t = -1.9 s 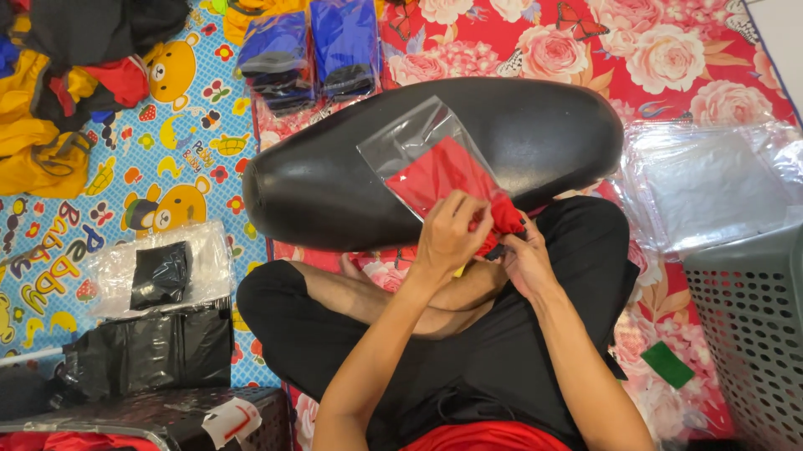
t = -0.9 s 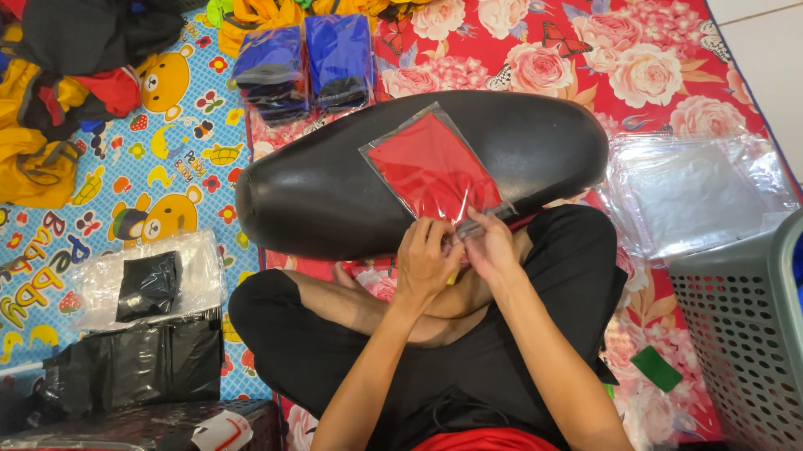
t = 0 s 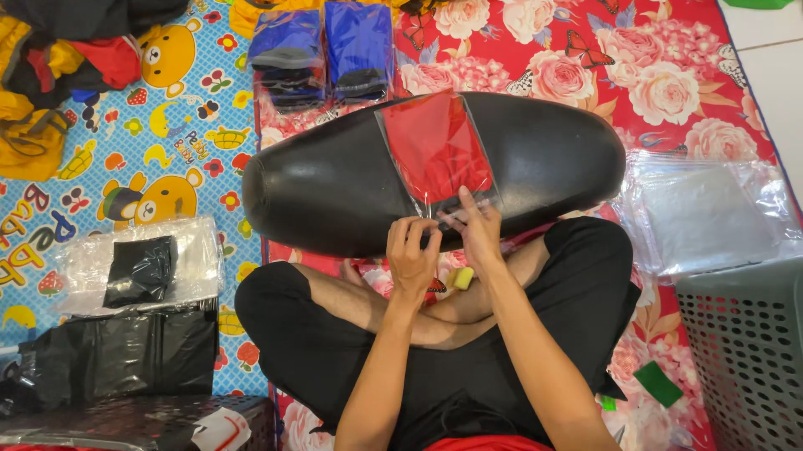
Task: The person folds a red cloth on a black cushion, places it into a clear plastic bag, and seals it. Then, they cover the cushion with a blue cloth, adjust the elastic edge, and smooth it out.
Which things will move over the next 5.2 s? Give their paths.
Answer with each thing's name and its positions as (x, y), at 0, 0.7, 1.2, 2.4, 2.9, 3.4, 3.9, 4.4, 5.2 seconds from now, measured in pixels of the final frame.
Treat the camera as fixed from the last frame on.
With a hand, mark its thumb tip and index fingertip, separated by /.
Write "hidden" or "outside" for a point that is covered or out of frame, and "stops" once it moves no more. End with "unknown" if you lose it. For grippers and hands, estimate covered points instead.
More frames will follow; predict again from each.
red folded cloth: (435, 147) (429, 143) (429, 141) (414, 139) (413, 142) (411, 145) stops
clear plastic bag: (437, 155) (430, 151) (432, 150) (418, 146) (417, 151) stops
left hand: (431, 223)/(434, 226) (424, 229)/(431, 233) (432, 234)/(434, 239) (473, 203)/(483, 174) (471, 211)/(487, 189) (462, 207)/(462, 197) (462, 207)/(470, 189) (460, 209)/(478, 185) (469, 209)/(479, 187)
right hand: (462, 189)/(464, 203) (475, 179)/(465, 199) (468, 185)/(466, 198) (462, 205)/(448, 213) (465, 237)/(459, 247) (381, 176)/(379, 139) (376, 162)/(372, 127) (368, 157)/(371, 118) (495, 160)/(498, 152)

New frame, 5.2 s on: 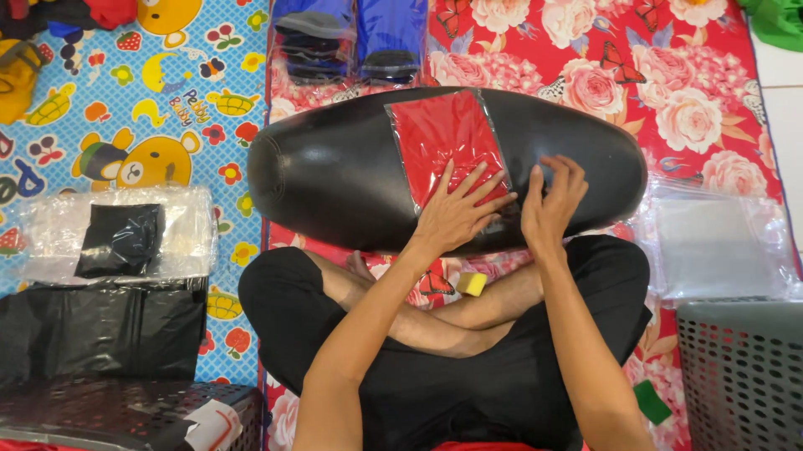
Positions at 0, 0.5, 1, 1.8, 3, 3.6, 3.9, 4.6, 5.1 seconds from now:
red folded cloth: (445, 143) (446, 145) (453, 149) (458, 152) (504, 86) (431, 49) (398, 32) (393, 16) (393, 16)
clear plastic bag: (448, 150) (449, 154) (457, 161) (461, 162) (504, 95) outside (400, 45) (393, 28) (393, 28)
left hand: (503, 217)/(514, 196) (498, 216)/(519, 193) (431, 209)/(413, 220) (460, 213)/(448, 229) (457, 175)/(446, 174) (465, 194)/(463, 190) (465, 202)/(460, 200) (458, 191)/(459, 192) (465, 195)/(467, 193)
right hand: (537, 170)/(541, 161) (554, 208)/(556, 206) (540, 198)/(538, 202) (522, 199)/(522, 211) (539, 88)/(537, 96) outside (405, 48)/(409, 47) (409, 27)/(430, 8) (527, 378)/(525, 393)

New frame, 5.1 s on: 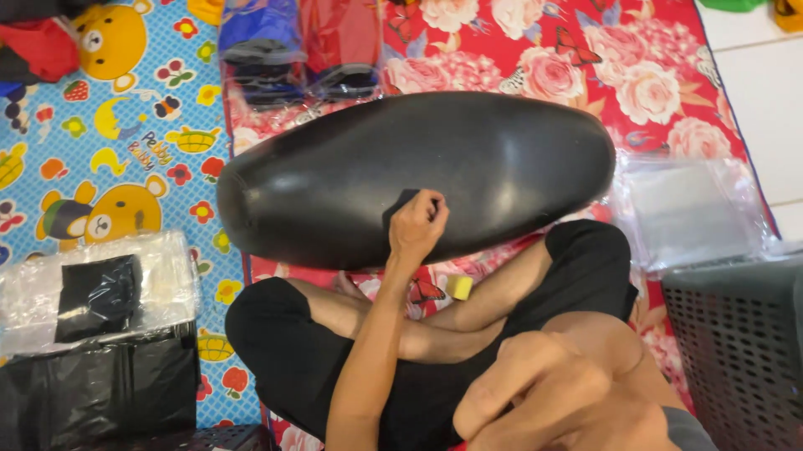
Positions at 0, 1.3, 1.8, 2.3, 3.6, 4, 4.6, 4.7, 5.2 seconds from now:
blue elastic seat cover: hidden outside outside outside (552, 136) (524, 189) (467, 117) (482, 124) (449, 150)
left hand: (438, 202)/(439, 200) (337, 204)/(338, 205) (339, 204)/(338, 202) (484, 198)/(476, 186) (289, 186)/(291, 187) (279, 232)/(266, 211) (101, 189)/(131, 175) (152, 197)/(170, 190) (308, 254)/(312, 254)
right hand: (498, 417)/(503, 424) (772, 355)/(788, 314) unknown

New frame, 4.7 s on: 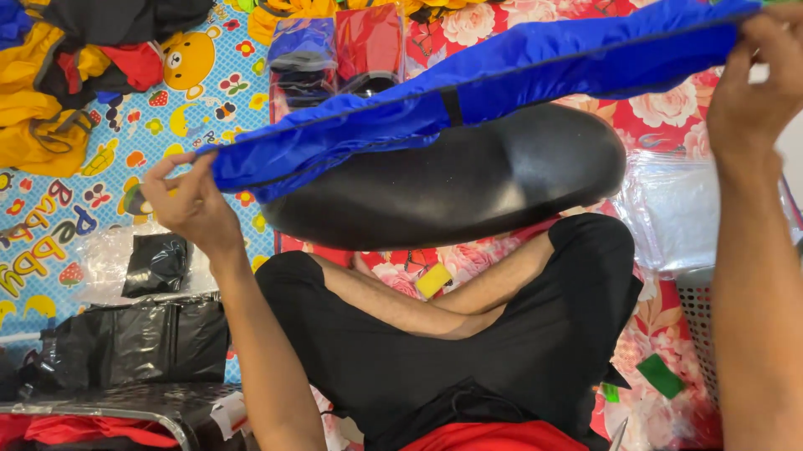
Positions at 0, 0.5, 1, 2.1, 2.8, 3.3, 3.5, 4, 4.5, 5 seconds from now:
blue elastic seat cover: (458, 100) (448, 138) (450, 137) (438, 166) (432, 173) (428, 178) stops
left hand: (201, 155)/(214, 148) (322, 223)/(326, 223) (433, 202)/(433, 198) (446, 200)/(443, 210) (447, 203)/(444, 209) (448, 206)/(445, 209) (449, 205)/(445, 208) (448, 199)/(445, 208) (445, 201)/(444, 205) (438, 201)/(440, 209)
right hand: (751, 39)/(734, 28) (594, 185)/(585, 184) (468, 186)/(465, 195) (462, 199)/(460, 204) (468, 199)/(463, 203) (463, 204)/(462, 205) (461, 202)/(461, 204) (458, 200)/(458, 203) stops

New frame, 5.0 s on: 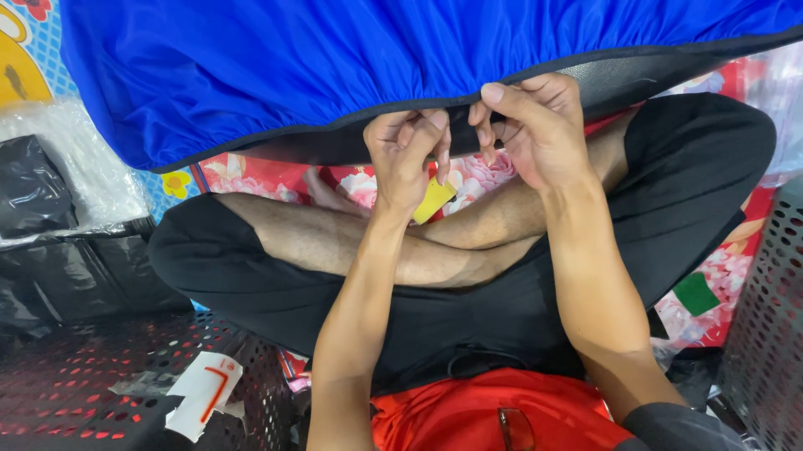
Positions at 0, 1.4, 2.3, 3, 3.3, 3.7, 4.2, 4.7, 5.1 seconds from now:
blue elastic seat cover: (414, 51) (416, 45) (441, 27) (442, 30) (443, 35) (440, 39) (445, 43) stops
left hand: (440, 114)/(444, 127) (444, 100)/(444, 112) (452, 89)/(464, 76) (453, 89)/(455, 82) (452, 90)/(457, 83) (468, 104)/(462, 89) (465, 104)/(461, 93) (460, 98)/(453, 82) (439, 104)/(423, 145)
right hand: (485, 91)/(479, 112) (492, 83)/(493, 95) (488, 93)/(488, 124) (485, 84)/(483, 83) (488, 87)/(488, 97) (496, 85)/(490, 100) (487, 91)/(480, 92) (502, 78)/(523, 47) (537, 68)/(538, 50)

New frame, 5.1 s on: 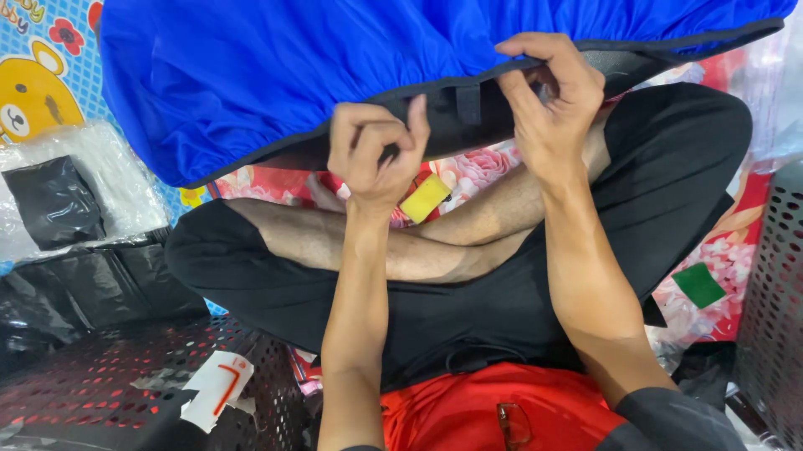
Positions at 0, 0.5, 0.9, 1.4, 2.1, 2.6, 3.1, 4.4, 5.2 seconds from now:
blue elastic seat cover: (424, 44) (417, 30) (420, 33) (427, 36) (422, 36) (422, 37) (423, 41) (416, 23) outside
left hand: (415, 98)/(403, 135) (431, 68)/(441, 57) (440, 95)/(445, 76) (435, 92)/(430, 84) (424, 92)/(440, 84) (417, 111)/(450, 90) (454, 106)/(452, 90) (428, 87)/(428, 85) (397, 105)/(416, 137)
right hand: (507, 61)/(504, 45) (491, 73)/(478, 69) (487, 67)/(483, 77) (493, 73)/(499, 80) (485, 82)/(497, 88) (482, 79)/(481, 79) (475, 89)/(476, 107) (510, 55)/(521, 44) outside/(609, 15)

